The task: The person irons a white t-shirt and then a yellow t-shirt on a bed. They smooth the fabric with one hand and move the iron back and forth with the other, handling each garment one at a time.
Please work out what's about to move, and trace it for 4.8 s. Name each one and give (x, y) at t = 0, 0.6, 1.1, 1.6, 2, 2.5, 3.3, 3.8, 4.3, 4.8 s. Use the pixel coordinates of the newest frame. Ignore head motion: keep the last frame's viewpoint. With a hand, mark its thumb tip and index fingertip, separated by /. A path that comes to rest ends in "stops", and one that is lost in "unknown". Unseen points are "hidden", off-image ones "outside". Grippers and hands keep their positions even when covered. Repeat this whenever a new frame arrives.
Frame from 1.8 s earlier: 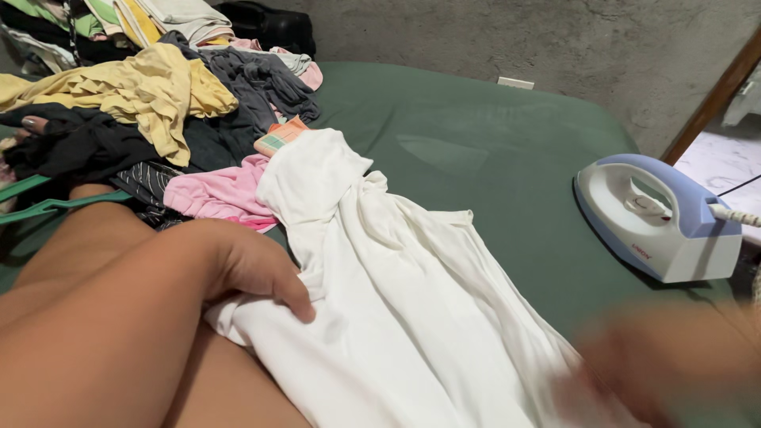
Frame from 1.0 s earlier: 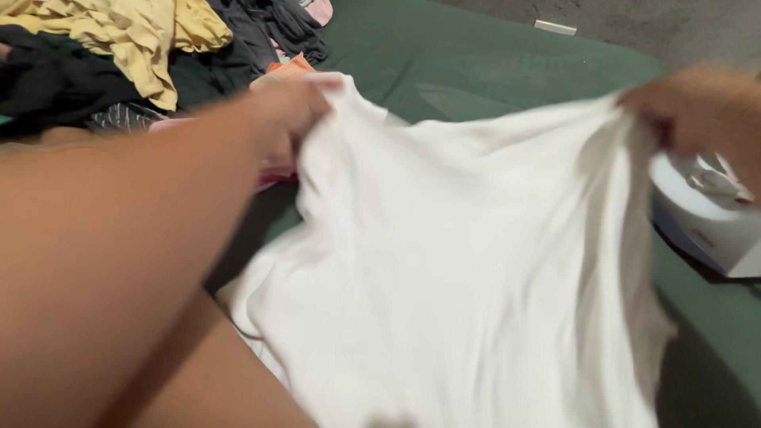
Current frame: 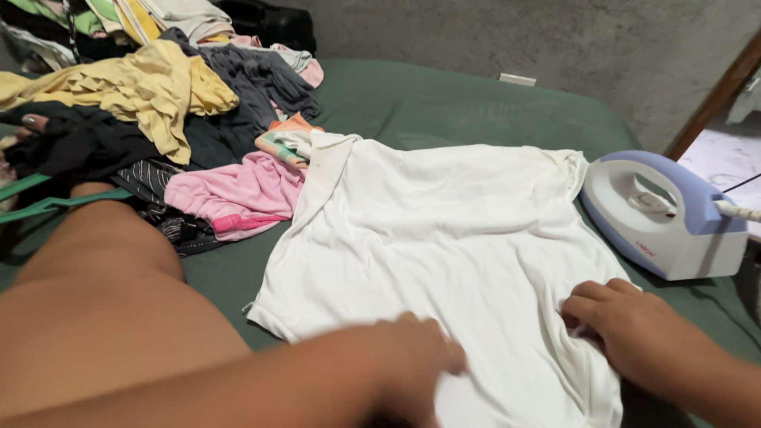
white t-shirt: (446, 267) (484, 293) (471, 295) (472, 296) (464, 292) (461, 294) stops
white and lavender iron: (664, 218) (664, 218) (660, 218) (713, 163) (479, 317) (467, 319) (468, 267) (416, 307) (395, 306) (404, 312)
left hand: (417, 427)/(451, 366) outside (323, 247)/(299, 249) (318, 241)/(309, 245) (295, 236)/(295, 245) (277, 235)/(280, 240) (294, 247)/(278, 267) (269, 233)/(275, 243) (280, 244)/(279, 251) (289, 244)/(283, 254)
right hand: (591, 334)/(566, 315) (693, 381)/(680, 367) (662, 213)/(675, 170) (705, 177)/(729, 164) (498, 306)/(499, 273) (489, 307)/(486, 281) (479, 254)/(498, 238) (436, 295)/(437, 261) (415, 291)/(415, 258) (426, 301)/(422, 272)

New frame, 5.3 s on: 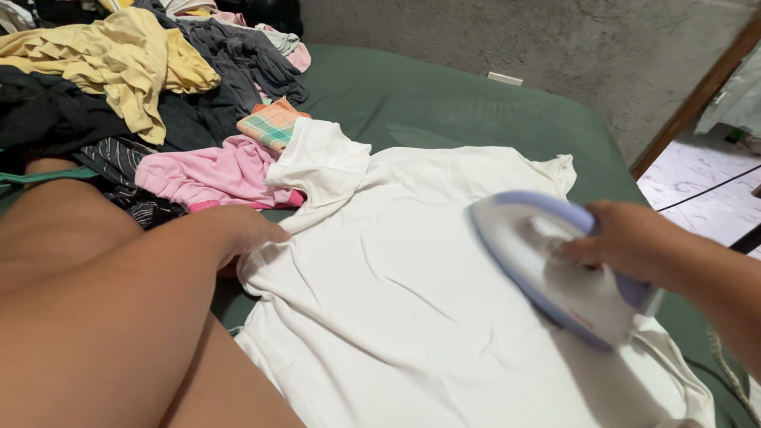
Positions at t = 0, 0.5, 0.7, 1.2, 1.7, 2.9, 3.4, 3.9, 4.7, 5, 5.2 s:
white and lavender iron: (561, 267) (555, 276) (583, 263) (457, 288) (469, 314) (569, 268) (466, 272) (493, 290) (456, 288) (530, 251) (546, 254)
left hand: (288, 240)/(278, 250) (283, 251)/(274, 257) (287, 254)/(277, 258) (267, 285)/(263, 267) (256, 294)/(265, 266) (257, 294)/(272, 265) (280, 244)/(275, 257) (279, 216)/(287, 217) (299, 220)/(305, 227) (316, 212)/(320, 240) (330, 239)/(321, 248)
right hand: (555, 254)/(570, 231) (557, 265)/(579, 248) (568, 246)/(593, 229) (468, 271)/(476, 242) (481, 304)/(476, 275) (562, 259)/(577, 235) (475, 264)/(481, 234) (492, 279)/(499, 255) (451, 267)/(462, 256) (515, 225)/(537, 220) (533, 230)/(553, 224)

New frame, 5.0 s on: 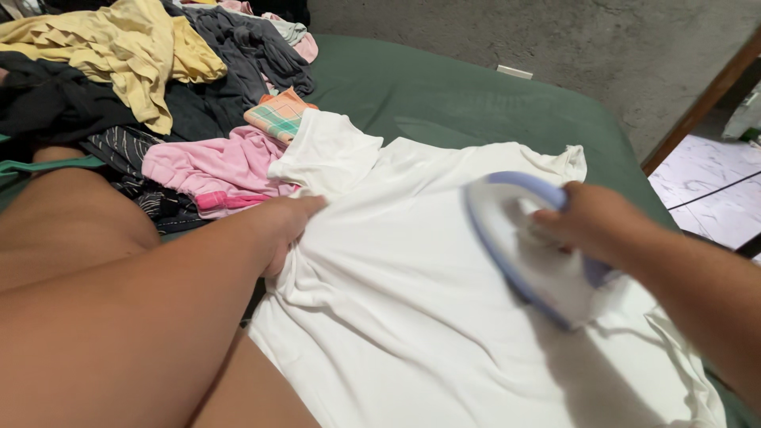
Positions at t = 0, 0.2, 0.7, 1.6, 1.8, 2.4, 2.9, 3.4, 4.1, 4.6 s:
white and lavender iron: (543, 247) (560, 250) (595, 251) (521, 234) (505, 251) (558, 233) (570, 281) (610, 275) (529, 291) (528, 244)
left hand: (326, 204)/(329, 232) (340, 232)/(330, 240) (332, 218)/(322, 230) (315, 207)/(315, 222) (313, 207)/(318, 220) (331, 200)/(321, 223) (329, 225)/(324, 235) (330, 222)/(322, 233) (330, 215)/(319, 230) (313, 194)/(313, 211)
right hand: (529, 220)/(550, 216) (547, 226)/(567, 220) (577, 223)/(601, 221) (502, 205)/(523, 200) (488, 227)/(503, 219) (543, 209)/(567, 199) (561, 255)/(580, 243) (596, 249)/(619, 247) (521, 271)/(528, 250) (512, 219)/(533, 209)

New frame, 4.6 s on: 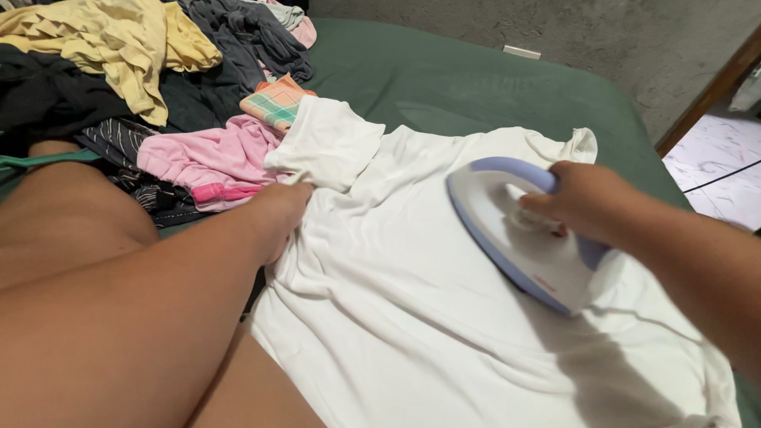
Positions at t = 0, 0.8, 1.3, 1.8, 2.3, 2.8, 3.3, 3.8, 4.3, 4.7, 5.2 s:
white t-shirt: (461, 279) (462, 279) (464, 280) (470, 278) (477, 277) (488, 277) (482, 278) (469, 298) (463, 301) (463, 297) (457, 300)
white and lavender iron: (533, 232) (538, 235) (564, 243) (678, 221) (667, 206) (666, 203) (674, 203) (674, 203) (671, 204) (671, 214) (639, 163)
left hand: (312, 184)/(314, 201) (289, 159)/(288, 182) (272, 174)/(273, 192) (318, 202)/(291, 168) (368, 264)/(379, 240) (399, 267)/(406, 214) (408, 239)/(405, 236) (399, 309)/(404, 314) (340, 242)/(300, 194) (314, 232)/(286, 215) (315, 213)/(312, 221)
right hand: (516, 205)/(539, 195) (518, 208)/(538, 197) (555, 218)/(575, 206) (664, 189)/(700, 200) (650, 175)/(679, 165) (676, 205)/(681, 157) (571, 298)/(562, 282) (635, 408)/(648, 406) (655, 176)/(660, 152) (654, 199)/(693, 194) (668, 159)/(691, 121)

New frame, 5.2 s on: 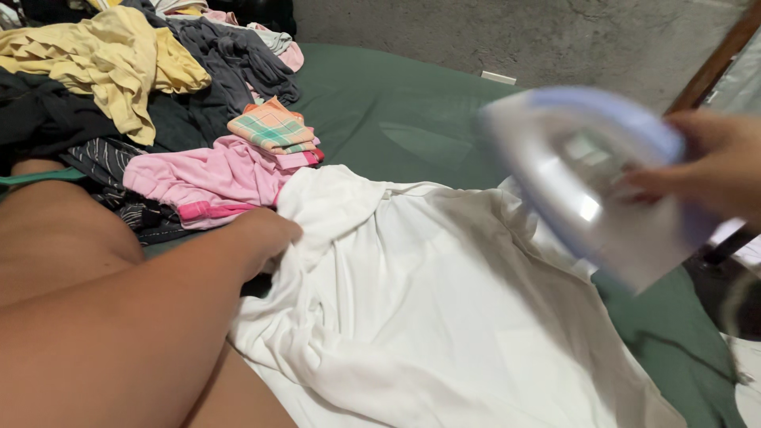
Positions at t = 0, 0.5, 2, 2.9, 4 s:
white and lavender iron: (601, 184) (508, 266) (417, 298) (407, 266) (513, 270)
left hand: (302, 231)/(298, 239) (295, 209)/(292, 225) (265, 205)/(268, 223) (256, 196)/(257, 220) (271, 196)/(269, 223)
right hand: (626, 181)/(645, 146) (518, 251)/(538, 235) (416, 285)/(418, 250) (400, 242)/(422, 224) (500, 246)/(520, 237)

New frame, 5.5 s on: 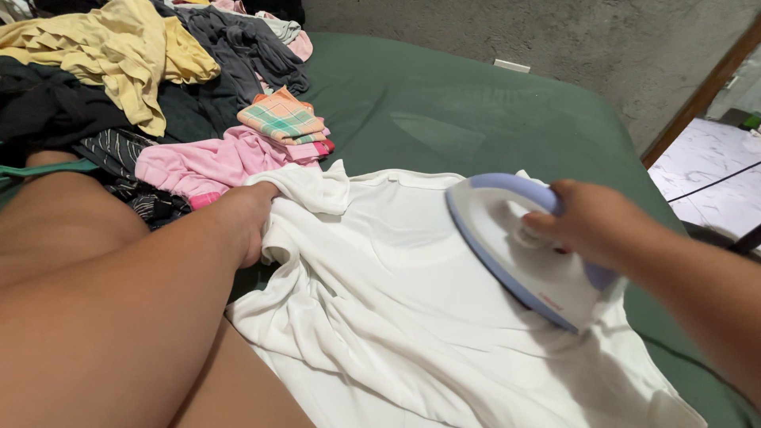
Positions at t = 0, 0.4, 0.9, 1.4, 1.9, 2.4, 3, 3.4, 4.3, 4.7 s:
white t-shirt: (438, 303) (441, 306) (439, 309) (440, 312) (439, 313) (438, 310) (408, 296) (414, 305) (410, 317) (405, 321)
white and lavender iron: (535, 247) (483, 295) (523, 245) (481, 292) (503, 278) (504, 238) (648, 231) (653, 232) (611, 250) (600, 288)
left hand: (285, 182)/(298, 200) (287, 181)/(296, 204) (283, 179)/(292, 205) (300, 196)/(303, 212) (297, 201)/(298, 213) (330, 231)/(323, 229) (287, 183)/(284, 184) (489, 272)/(497, 247) (450, 194)/(436, 148) (372, 201)/(367, 193)
right hand: (519, 225)/(539, 210) (474, 275)/(488, 256) (510, 221)/(530, 203) (478, 273)/(484, 258) (487, 254)/(499, 244) (492, 216)/(507, 197) (639, 200)/(662, 196) (641, 213)/(670, 212) (608, 221)/(632, 214) (589, 272)/(598, 240)

